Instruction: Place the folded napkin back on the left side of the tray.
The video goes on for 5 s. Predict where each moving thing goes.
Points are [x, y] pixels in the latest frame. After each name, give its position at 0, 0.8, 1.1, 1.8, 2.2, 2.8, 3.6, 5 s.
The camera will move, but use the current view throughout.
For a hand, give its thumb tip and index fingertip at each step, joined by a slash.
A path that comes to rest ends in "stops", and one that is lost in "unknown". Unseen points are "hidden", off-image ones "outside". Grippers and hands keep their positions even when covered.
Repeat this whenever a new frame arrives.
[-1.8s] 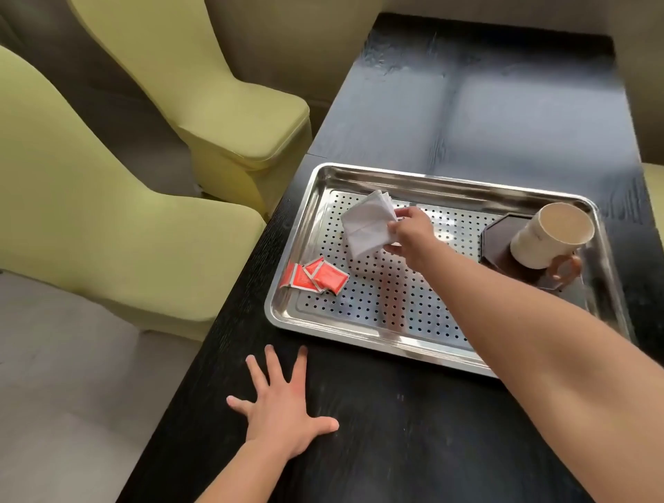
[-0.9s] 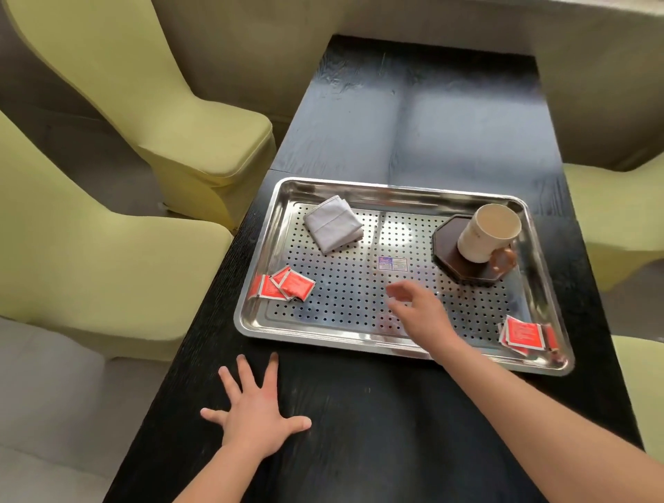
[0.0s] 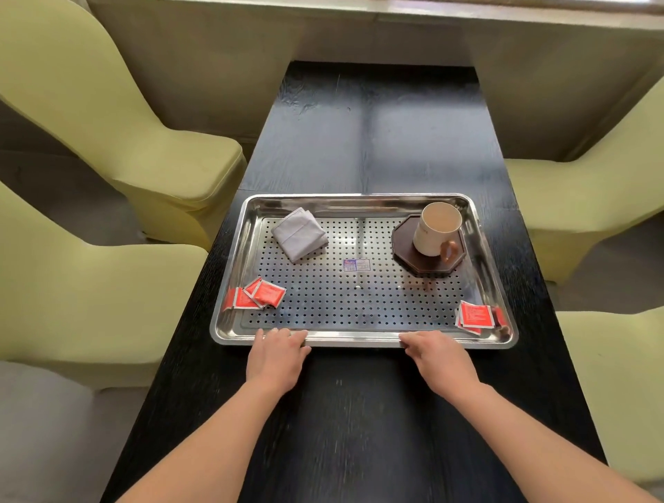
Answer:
perforated steel tray: [360, 269] [361, 283] [363, 302] [362, 353] stops
red sugar packet: [269, 294] [269, 294] [269, 294] [269, 294] [269, 294] [261, 393] [347, 417] [351, 413]
red sugar packet: [254, 286] [254, 286] [254, 286] [254, 286] [254, 286] [242, 382] [341, 403] [348, 398]
red sugar packet: [245, 299] [245, 299] [245, 299] [245, 299] [245, 299] [275, 341] [322, 408] [337, 420]
red sugar packet: [476, 315] [476, 315] [476, 315] [476, 315] [476, 315] [485, 418] [375, 423] [369, 425]
left hand: [308, 343]/[305, 333] [300, 362]/[300, 365] [297, 390]/[298, 391] [290, 463]/[292, 457] [293, 474]/[288, 435] [262, 404]/[254, 369] [332, 428]/[333, 389] [275, 451]/[267, 419]
right hand: [411, 346]/[406, 350] [420, 370]/[410, 366] [423, 400]/[412, 395] [431, 472]/[413, 462] [432, 463]/[425, 435] [472, 428]/[480, 390] [377, 430]/[384, 388] [375, 417]/[376, 392]

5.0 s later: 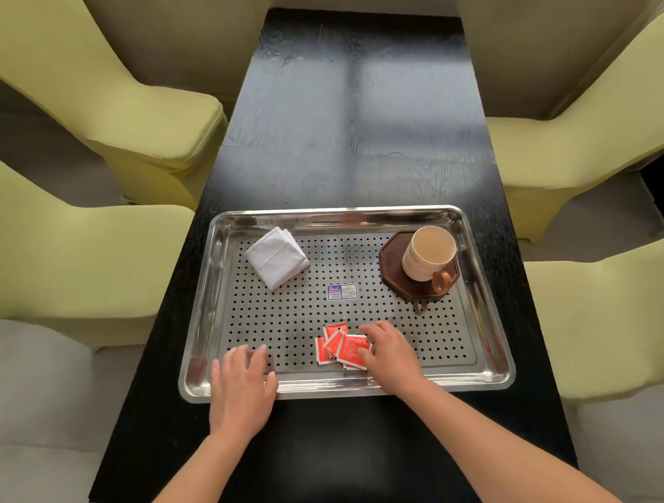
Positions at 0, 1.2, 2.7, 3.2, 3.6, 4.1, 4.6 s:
folded white napkin: [277, 257] [252, 251] [241, 249] [241, 247] [241, 248] [246, 249] [249, 249]
left hand: [270, 375]/[262, 350] [251, 378]/[237, 356] [251, 381]/[239, 356] [250, 374]/[235, 346] [249, 373]/[235, 346] [250, 376]/[237, 350] [246, 371]/[231, 343]
right hand: [358, 345]/[359, 325] [278, 258]/[282, 262] [216, 268]/[225, 236] [238, 263]/[241, 236] [235, 274]/[247, 239] [242, 289]/[255, 248] [255, 273]/[271, 244]

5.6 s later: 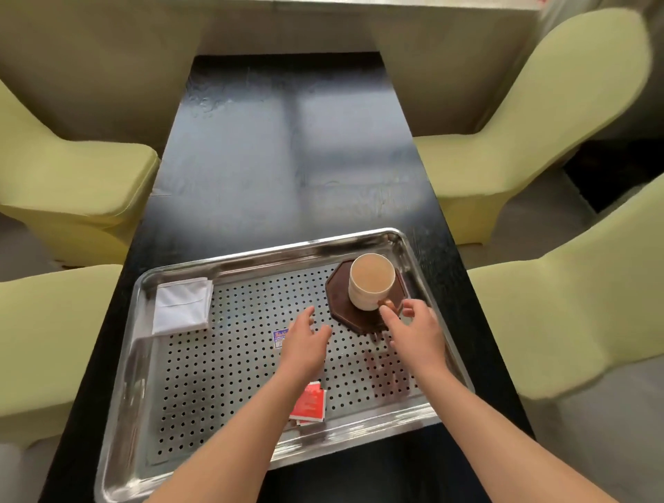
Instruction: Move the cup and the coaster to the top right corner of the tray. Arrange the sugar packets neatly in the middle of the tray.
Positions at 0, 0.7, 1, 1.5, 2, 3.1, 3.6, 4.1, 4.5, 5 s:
cream cup with brown handle: [370, 281] [372, 274] [370, 272] [369, 270] [369, 266] stops
left hand: [328, 324]/[314, 304] [348, 320]/[336, 303] [346, 320]/[326, 303] [344, 319]/[333, 301] [344, 317]/[344, 299] [349, 314]/[346, 294] [349, 312]/[332, 296] [310, 318]/[301, 297] [268, 397]/[267, 381] [288, 394]/[279, 387]
right hand: [381, 306]/[398, 302] [380, 289]/[384, 312] [384, 281]/[388, 298] [403, 314]/[400, 309] [398, 305]/[407, 296] [407, 302]/[401, 280] [409, 304]/[404, 281] [396, 317]/[393, 303] [324, 385]/[323, 365] [320, 391]/[321, 389]

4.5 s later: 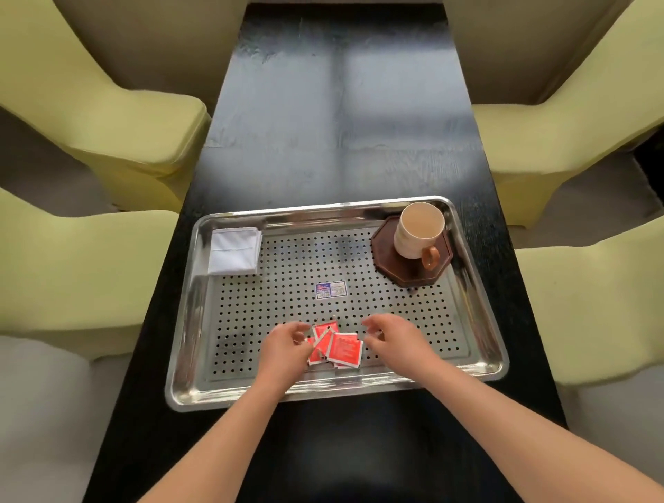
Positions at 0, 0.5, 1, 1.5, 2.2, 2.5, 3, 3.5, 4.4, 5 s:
red sugar packet: [326, 342] [324, 342] [316, 349] [318, 346] [313, 359] [309, 363] stops
red sugar packet: [326, 330] [326, 330] [326, 330] [326, 330] [326, 330] [326, 330] [328, 330] [316, 333] stops
red sugar packet: [314, 353] [314, 353] [314, 353] [314, 353] [314, 353] [305, 326] [305, 326] [276, 315] [276, 333] [283, 340]
red sugar packet: [345, 351] [348, 352] [350, 356] [346, 347] [337, 358] [333, 361] stops
left hand: [310, 339]/[310, 326] [327, 341]/[318, 333] [304, 342]/[305, 345] [328, 323]/[321, 326] [300, 333]/[296, 328] [310, 329]/[305, 319] [308, 324]/[307, 331] [299, 348]/[295, 351] [273, 345]/[288, 317] [285, 349]/[287, 323]
right hand: [362, 336]/[362, 319] [356, 341]/[357, 340] [342, 357]/[357, 340] [351, 344]/[356, 341] [346, 330]/[346, 320] [344, 342]/[348, 327] [331, 327]/[343, 327] [321, 328]/[319, 314] [356, 326]/[352, 319] [344, 352]/[351, 348]

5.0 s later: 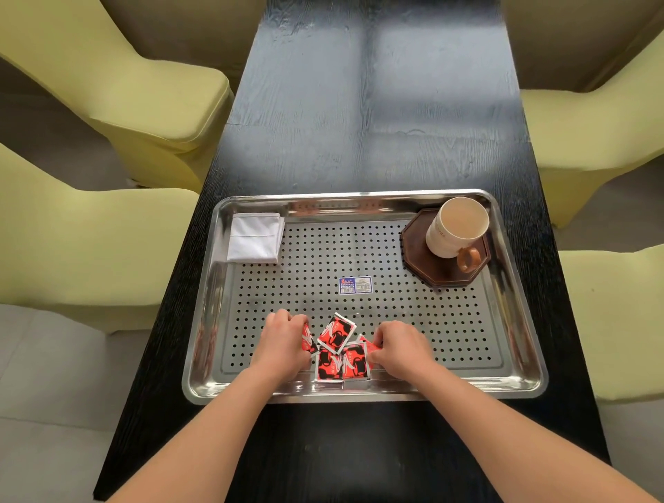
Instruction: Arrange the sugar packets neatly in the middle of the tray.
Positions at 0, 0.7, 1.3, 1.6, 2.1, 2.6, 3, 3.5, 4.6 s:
red sugar packet: [336, 332] [336, 332] [336, 332] [338, 328] [346, 317] [361, 359] [363, 360] [360, 361] [357, 363]
red sugar packet: [307, 338] [306, 349] [320, 359] [327, 359] stops
red sugar packet: [369, 349] [358, 351] [357, 359] [359, 362] [359, 362] hidden hidden hidden hidden
left hand: [305, 345]/[308, 317] [303, 353]/[308, 324] [323, 358]/[326, 337] [327, 357]/[325, 333] [329, 359]/[326, 333] [341, 378]/[334, 334] [334, 373]/[338, 338] [336, 373]/[343, 338] [331, 364]/[331, 336]
right hand: [368, 352]/[375, 349] [377, 356]/[368, 354] [353, 361]/[358, 338] [335, 328]/[358, 327] [357, 308]/[362, 312] [355, 349]/[356, 329] [354, 361]/[353, 337] [348, 362]/[343, 334] [354, 354]/[368, 339]

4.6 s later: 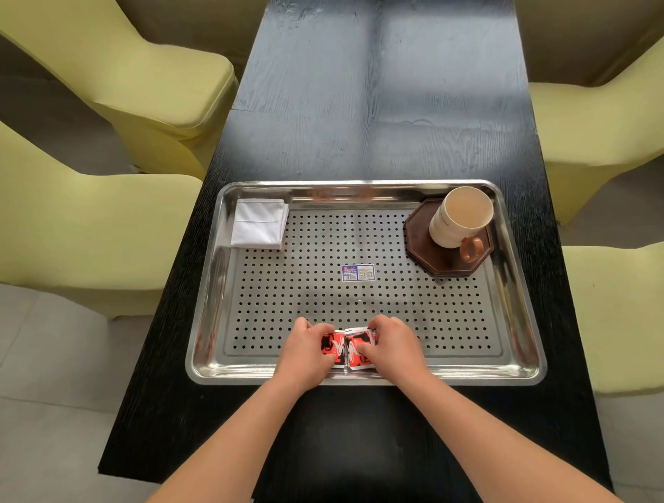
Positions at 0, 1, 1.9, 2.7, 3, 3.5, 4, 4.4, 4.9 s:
left hand: [333, 349]/[333, 322] [331, 346]/[332, 323] [351, 360]/[336, 321] [345, 348]/[329, 317] [322, 343]/[320, 320] [314, 344]/[316, 321] [313, 341]/[315, 321] [316, 342]/[316, 320] [317, 344]/[316, 322]
right hand: [356, 340]/[369, 325] [348, 344]/[359, 324] [366, 337]/[375, 329] [369, 339]/[375, 327] [364, 336]/[369, 321] [367, 333]/[371, 324] [384, 339]/[377, 327] [385, 342]/[377, 325] [385, 345]/[378, 332]

